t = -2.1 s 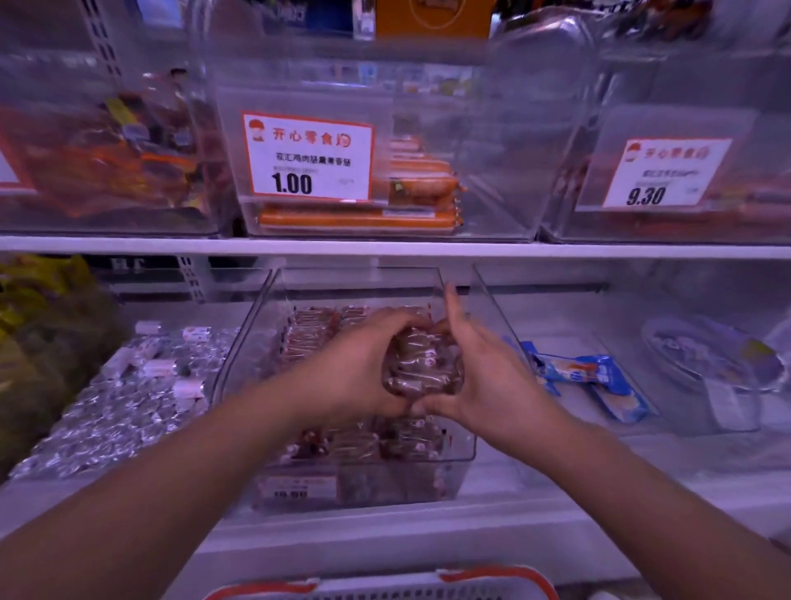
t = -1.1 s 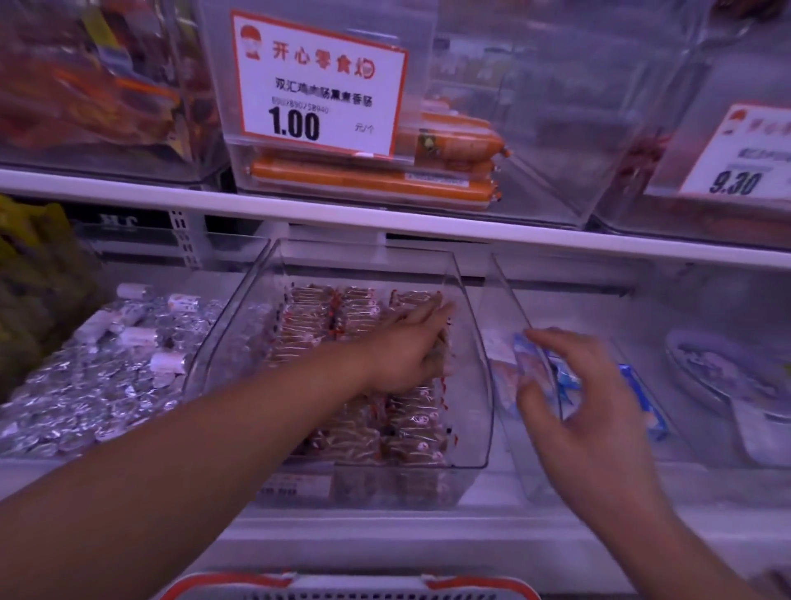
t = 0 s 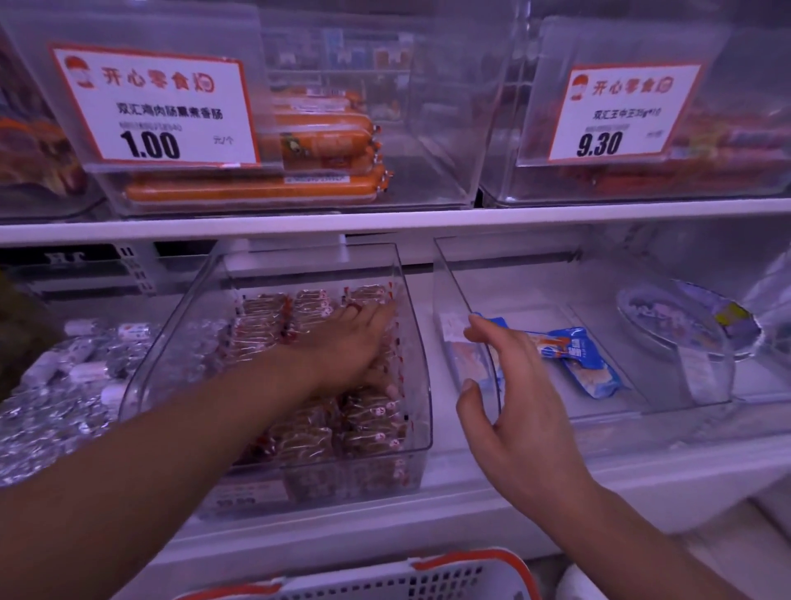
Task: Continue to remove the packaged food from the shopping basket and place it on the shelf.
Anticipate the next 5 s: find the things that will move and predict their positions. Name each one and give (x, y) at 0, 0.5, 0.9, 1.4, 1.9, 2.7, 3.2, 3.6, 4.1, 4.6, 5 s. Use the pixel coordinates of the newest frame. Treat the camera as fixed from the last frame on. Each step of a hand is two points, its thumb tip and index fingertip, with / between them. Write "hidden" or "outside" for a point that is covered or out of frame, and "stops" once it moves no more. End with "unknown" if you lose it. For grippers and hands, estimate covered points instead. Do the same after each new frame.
left hand: (402, 396)/(400, 302) (376, 355)/(383, 298) (380, 370)/(378, 302) (368, 351)/(378, 326) outside outside outside outside outside outside outside
right hand: (468, 380)/(468, 321) (462, 394)/(459, 332) (460, 406)/(456, 343) (450, 467)/(432, 414) outside outside outside unknown

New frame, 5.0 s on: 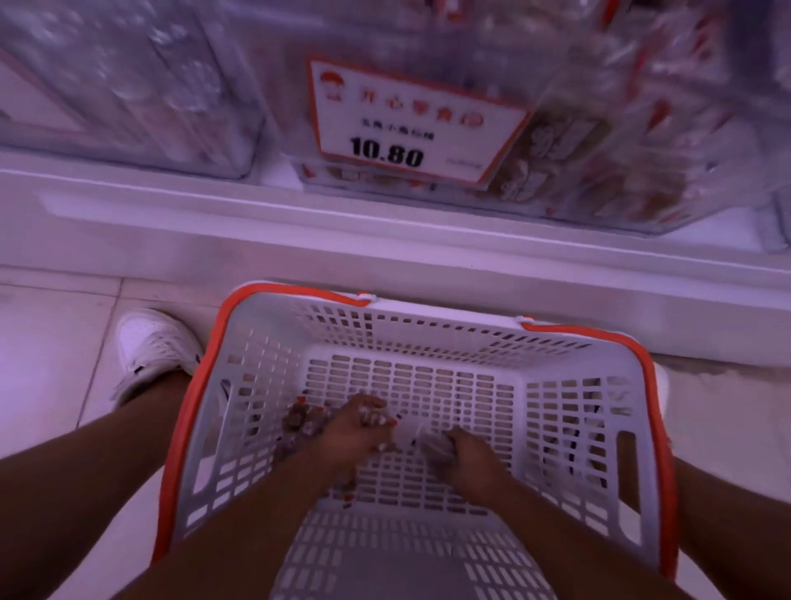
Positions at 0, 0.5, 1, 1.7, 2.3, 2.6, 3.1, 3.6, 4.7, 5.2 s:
bunch of clear-wrapped hawthorn snacks: (412, 435) (455, 352) (458, 386) (476, 370) (464, 356) (453, 339) (436, 314) (474, 346) (495, 320) (530, 302)
left hand: (390, 435)/(385, 413) (458, 331)/(448, 325) (421, 365)/(399, 353) (432, 339)/(465, 379) (467, 317)/(483, 275) (453, 340)/(417, 271) (505, 350)/(454, 253) (426, 291)/(434, 215) (400, 340)/(472, 172) (587, 407)/(433, 86)
right hand: (439, 446)/(444, 461) (449, 399)/(462, 387) (505, 395)/(516, 386) (523, 356)/(567, 348) (513, 436)/(503, 349) (658, 343)/(633, 231) (546, 319)/(485, 274) (480, 340)/(421, 322) (561, 322)/(437, 278) (569, 365)/(443, 264)

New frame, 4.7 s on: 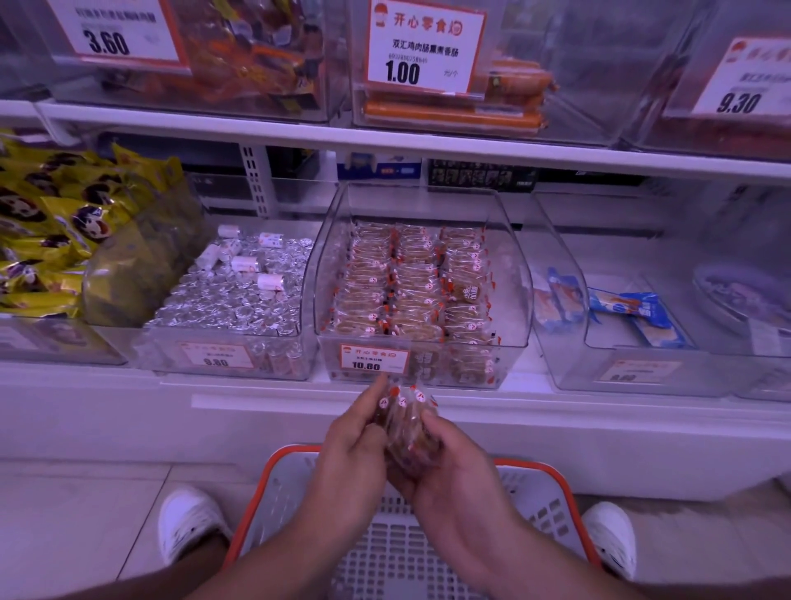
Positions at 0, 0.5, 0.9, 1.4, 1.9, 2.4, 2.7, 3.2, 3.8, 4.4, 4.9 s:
bunch of clear-wrapped hawthorn snacks: (407, 423) (407, 409) (439, 344) (473, 283) (471, 299) (476, 293) hidden hidden hidden hidden hidden
bunch of clear-wrapped hawthorn snacks: (320, 589) (320, 589) (320, 589) (320, 589) (320, 589) (320, 589) (320, 589) outside outside outside outside
left hand: (372, 434)/(390, 371) (398, 416)/(373, 353) (476, 352)/(464, 335) (489, 307)/(482, 272) (487, 324)/(482, 264) (490, 285)/(489, 249) (343, 567)/(350, 547) outside/(318, 590) outside outside outside
right hand: (416, 413)/(380, 405) (412, 421)/(382, 401) (443, 377)/(448, 335) (634, 272)/(585, 260) (588, 304)/(556, 288) (565, 348)/(551, 329) (428, 599)/(422, 575) outside (362, 587)/(372, 597) (342, 590)/(343, 583) outside/(409, 570)

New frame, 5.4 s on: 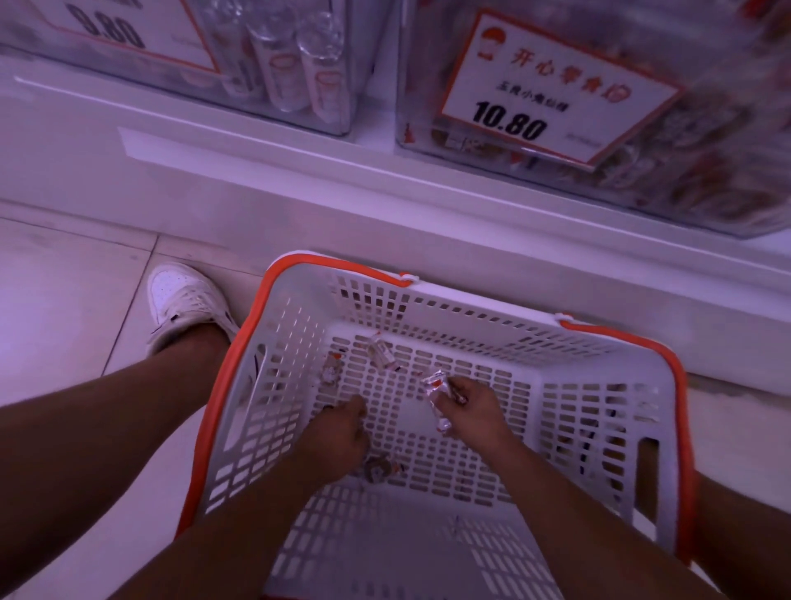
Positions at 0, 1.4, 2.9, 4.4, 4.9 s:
bunch of clear-wrapped hawthorn snacks: (433, 402) (473, 435) hidden hidden hidden
left hand: (364, 433)/(363, 413) (375, 431)/(377, 430) unknown
right hand: (431, 394)/(432, 390) (457, 405)/(445, 401) outside unknown

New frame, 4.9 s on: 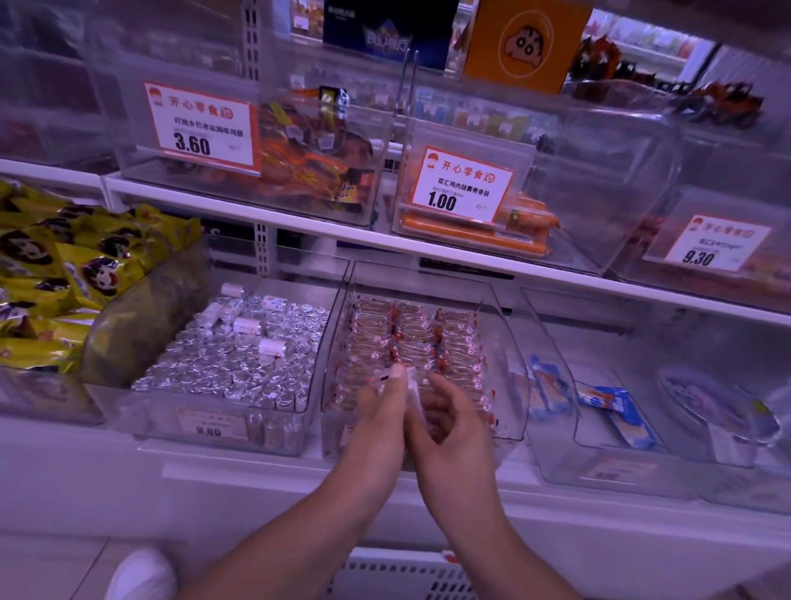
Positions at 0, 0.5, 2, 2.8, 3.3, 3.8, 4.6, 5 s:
bunch of clear-wrapped hawthorn snacks: (408, 390) (432, 396) (466, 400) (475, 406) (473, 406) (470, 405) (483, 411) (472, 407)
left hand: (402, 356)/(410, 387) (445, 406)/(431, 362) (445, 408)/(446, 400) (469, 423)/(469, 403) (459, 431)/(463, 400) (465, 424)/(457, 416) (462, 427)/(477, 432) (457, 413)/(456, 416)
right hand: (401, 398)/(415, 381) (427, 417)/(444, 367) (476, 422)/(469, 401) (491, 412)/(483, 401) (497, 396)/(486, 393) (498, 393)/(487, 390) (495, 398)/(479, 391) (496, 395)/(490, 393)

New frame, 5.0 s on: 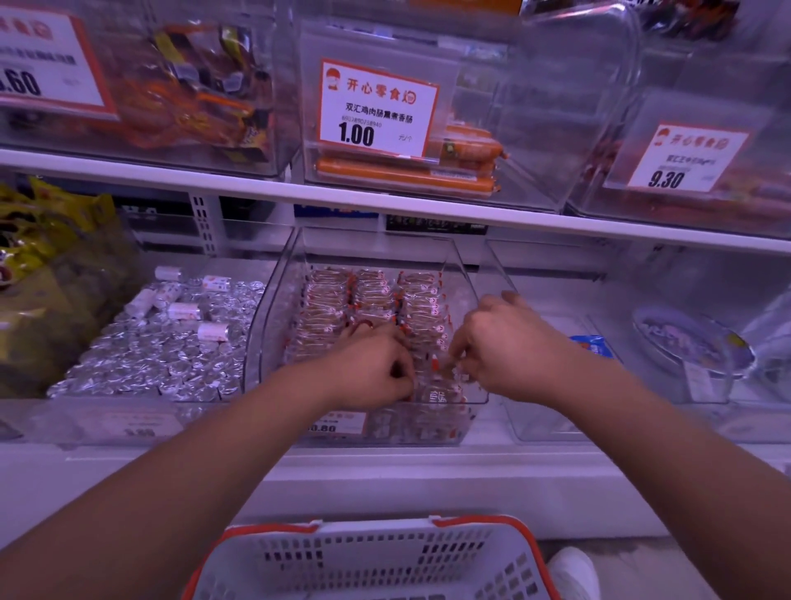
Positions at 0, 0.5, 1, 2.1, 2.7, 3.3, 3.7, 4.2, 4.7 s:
few clear-wrapped hawthorn snacks: hidden hidden hidden hidden outside outside outside (297, 529) (311, 246)
left hand: (417, 382)/(417, 385) (415, 381)/(410, 376) (435, 393)/(423, 380) (412, 403)/(423, 386) outside outside outside (297, 531)/(311, 518) (264, 344)/(257, 304)
right hand: (457, 358)/(451, 357) (450, 386)/(450, 379) (443, 384)/(449, 377) (474, 396)/(441, 390) outside outside outside (313, 548)/(317, 533) (313, 253)/(316, 250)

